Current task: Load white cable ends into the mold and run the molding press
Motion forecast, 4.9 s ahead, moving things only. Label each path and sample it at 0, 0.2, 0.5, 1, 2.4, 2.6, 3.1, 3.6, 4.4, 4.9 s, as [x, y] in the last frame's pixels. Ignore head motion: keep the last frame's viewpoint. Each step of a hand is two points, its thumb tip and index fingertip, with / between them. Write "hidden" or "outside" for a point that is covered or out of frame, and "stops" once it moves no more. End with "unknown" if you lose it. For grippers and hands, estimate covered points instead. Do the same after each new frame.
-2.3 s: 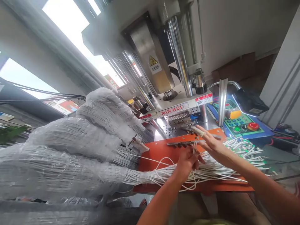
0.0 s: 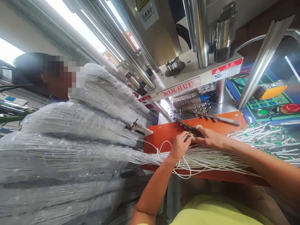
small bunch of white cables: [185, 154] [185, 153] [183, 150] [180, 147] [184, 150] [184, 150] [184, 150] [184, 150] [180, 146] [181, 147]
left hand: [193, 137]/[193, 138] [193, 137]/[193, 136] [185, 130]/[190, 130] [177, 126]/[178, 129] [188, 138]/[191, 136] [188, 137]/[191, 136] [188, 138]/[191, 136] [189, 137]/[191, 134] [179, 131]/[177, 129] [186, 134]/[186, 134]

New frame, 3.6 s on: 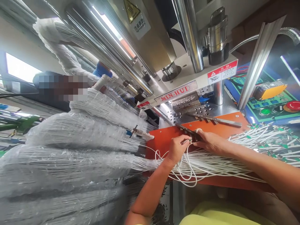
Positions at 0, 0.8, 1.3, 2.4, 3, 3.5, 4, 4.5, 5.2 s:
small bunch of white cables: [186, 155] [181, 151] [183, 151] [184, 152] [182, 150] [180, 149] [179, 149] [181, 149] [182, 150]
left hand: [190, 141]/[192, 138] [179, 136]/[178, 134] [187, 139]/[187, 138] [187, 136]/[187, 136] [176, 135]/[180, 132] [170, 133]/[170, 134] [167, 136]/[168, 134] [170, 141]/[169, 141] [181, 134]/[182, 137]

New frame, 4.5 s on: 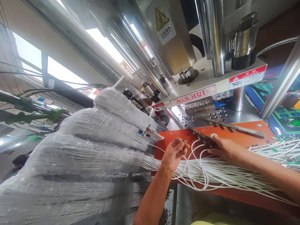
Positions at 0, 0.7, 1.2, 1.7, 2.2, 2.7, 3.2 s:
left hand: [184, 143]/[182, 143] [194, 138]/[194, 140] [192, 136]/[193, 141] [193, 136]/[193, 140] [194, 136]/[193, 141] [196, 140]/[195, 130] [196, 138]/[199, 130]

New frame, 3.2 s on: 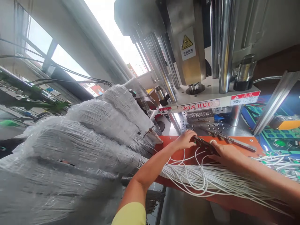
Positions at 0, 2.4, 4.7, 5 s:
dark metal connector holder bar: [205, 144] [200, 113] [199, 114] hidden
small bunch of white cables: [194, 157] [192, 129] [193, 133] [189, 133]
left hand: [195, 145]/[198, 138] [188, 115]/[190, 115] [195, 117]/[195, 117] [204, 120]/[201, 118]
right hand: [211, 155]/[212, 149] [208, 110]/[205, 110] [203, 110]/[200, 108] [209, 113]/[205, 111]

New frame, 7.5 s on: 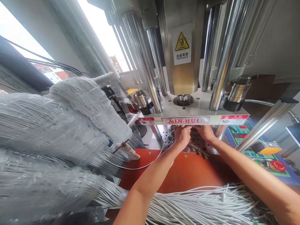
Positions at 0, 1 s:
right hand: [194, 125]/[193, 123] [201, 133]/[194, 125]

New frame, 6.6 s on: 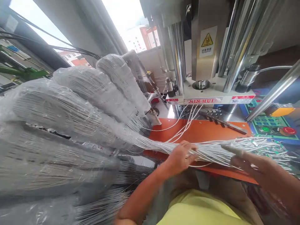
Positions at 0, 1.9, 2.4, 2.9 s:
large bundle of white cables with green tips: [206, 152] [205, 157] [200, 158] [210, 155]
left hand: [200, 161]/[201, 152] [191, 155]/[192, 153] [190, 151]/[189, 153] [206, 173]/[203, 149]

